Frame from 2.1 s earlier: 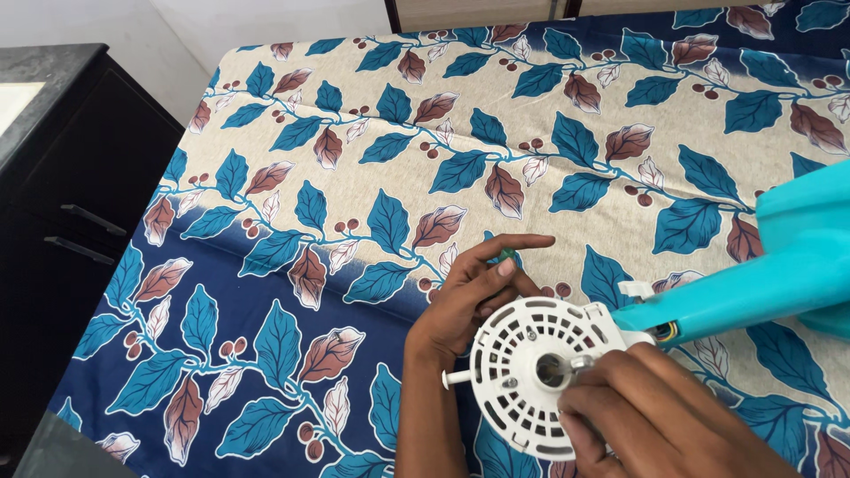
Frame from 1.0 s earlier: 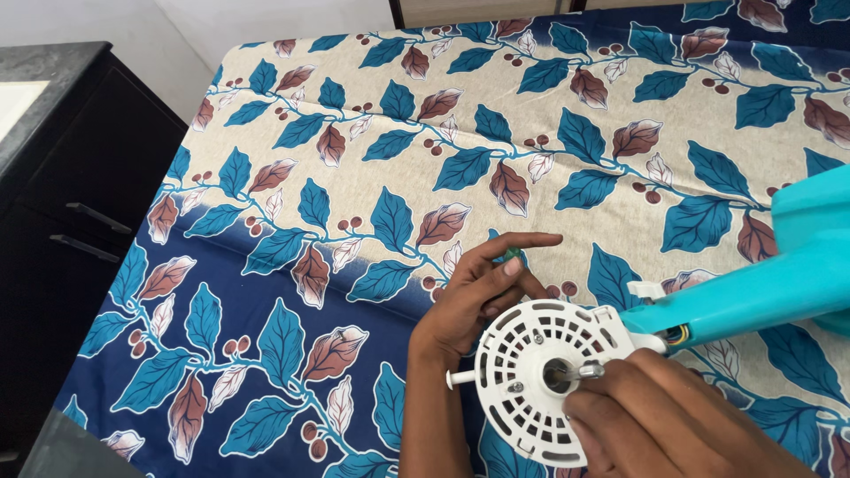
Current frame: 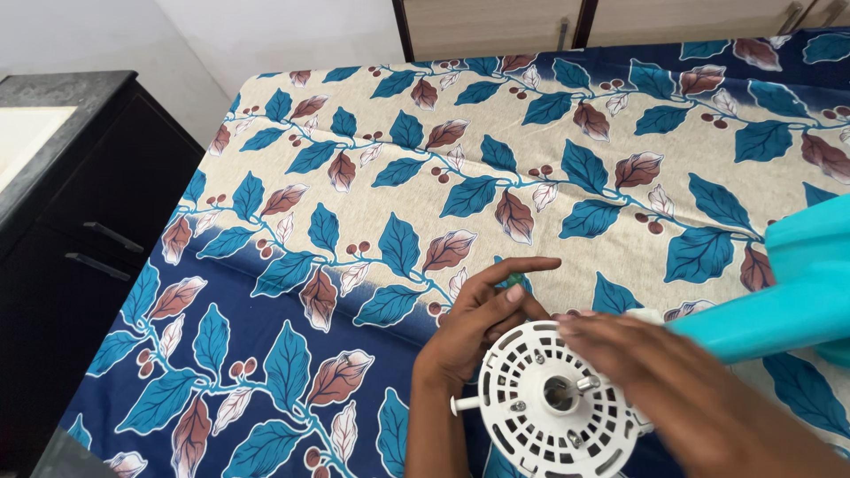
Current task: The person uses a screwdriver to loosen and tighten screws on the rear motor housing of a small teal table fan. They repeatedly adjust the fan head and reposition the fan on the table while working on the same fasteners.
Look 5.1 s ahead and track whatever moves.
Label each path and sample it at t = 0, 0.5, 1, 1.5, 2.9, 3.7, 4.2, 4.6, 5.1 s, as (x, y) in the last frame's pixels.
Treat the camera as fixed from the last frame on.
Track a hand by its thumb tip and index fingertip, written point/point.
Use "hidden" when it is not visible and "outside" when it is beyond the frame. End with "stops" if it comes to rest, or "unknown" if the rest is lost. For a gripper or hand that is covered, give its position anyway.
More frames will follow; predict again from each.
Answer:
teal table fan with white motor housing: (744, 327) (746, 330) (738, 322) (739, 327) (733, 336) (729, 333) (781, 345) (787, 345) (731, 315)
green-handled screwdriver: (517, 281) (530, 285) (524, 285) (523, 285) (520, 282) (508, 276) (461, 360) outside outside
left hand: (523, 290)/(550, 263) (542, 295)/(570, 268) (539, 299)/(561, 261) (540, 305)/(560, 259) (528, 298)/(549, 260) (517, 291)/(534, 251) (491, 376)/(458, 298) outside/(496, 434) outside/(493, 420)
right hand: (595, 454)/(581, 342) (532, 436)/(581, 326) (577, 431)/(584, 418) (582, 420)/(581, 405) (643, 458)/(629, 441) (685, 385)/(699, 373) (700, 432)/(695, 415) (788, 453)/(740, 426) (719, 404)/(734, 340)

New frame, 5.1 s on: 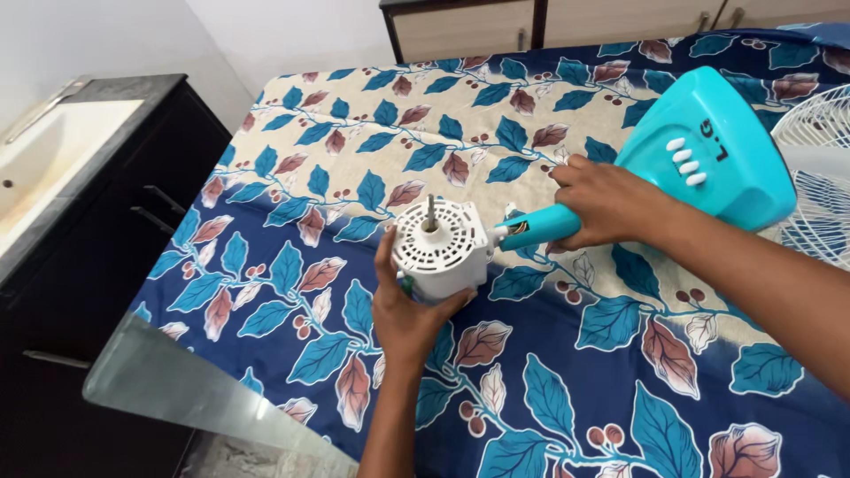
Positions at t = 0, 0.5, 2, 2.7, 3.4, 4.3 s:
teal table fan with white motor housing: (591, 212) (620, 154) (581, 183) (587, 172) (574, 159) (569, 152)
green-handled screwdriver: (406, 284) (392, 151) hidden (474, 286) stops
left hand: (471, 292)/(389, 230) (439, 164)/(414, 59) (526, 248)/(471, 187) (607, 61)/outside outside outside
right hand: (557, 254)/(571, 214) (553, 170)/(578, 130) (669, 228)/(646, 208) (643, 227)/(639, 207) (639, 223)/(642, 216) (662, 208)/(664, 194)

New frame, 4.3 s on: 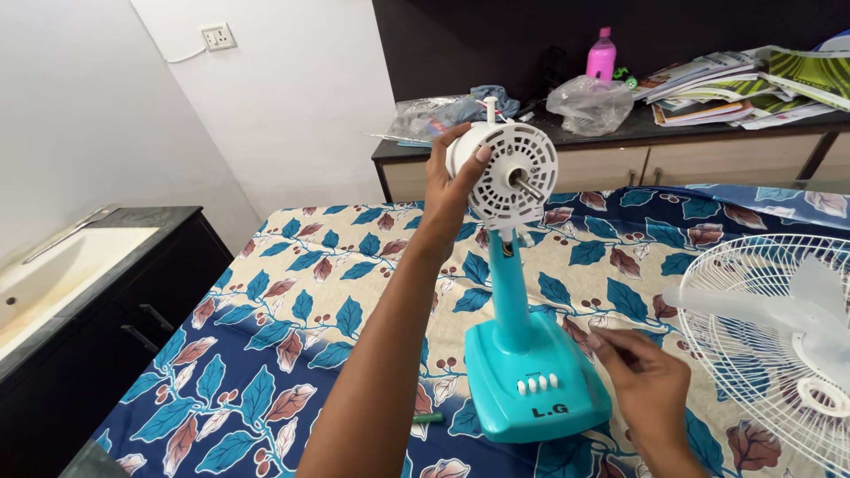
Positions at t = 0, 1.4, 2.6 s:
left hand: (482, 154)/(466, 129) (514, 166)/(470, 130) (532, 189)/(461, 144)
right hand: (595, 343)/(595, 330) (529, 228)/(534, 210) (528, 218)/(535, 202)

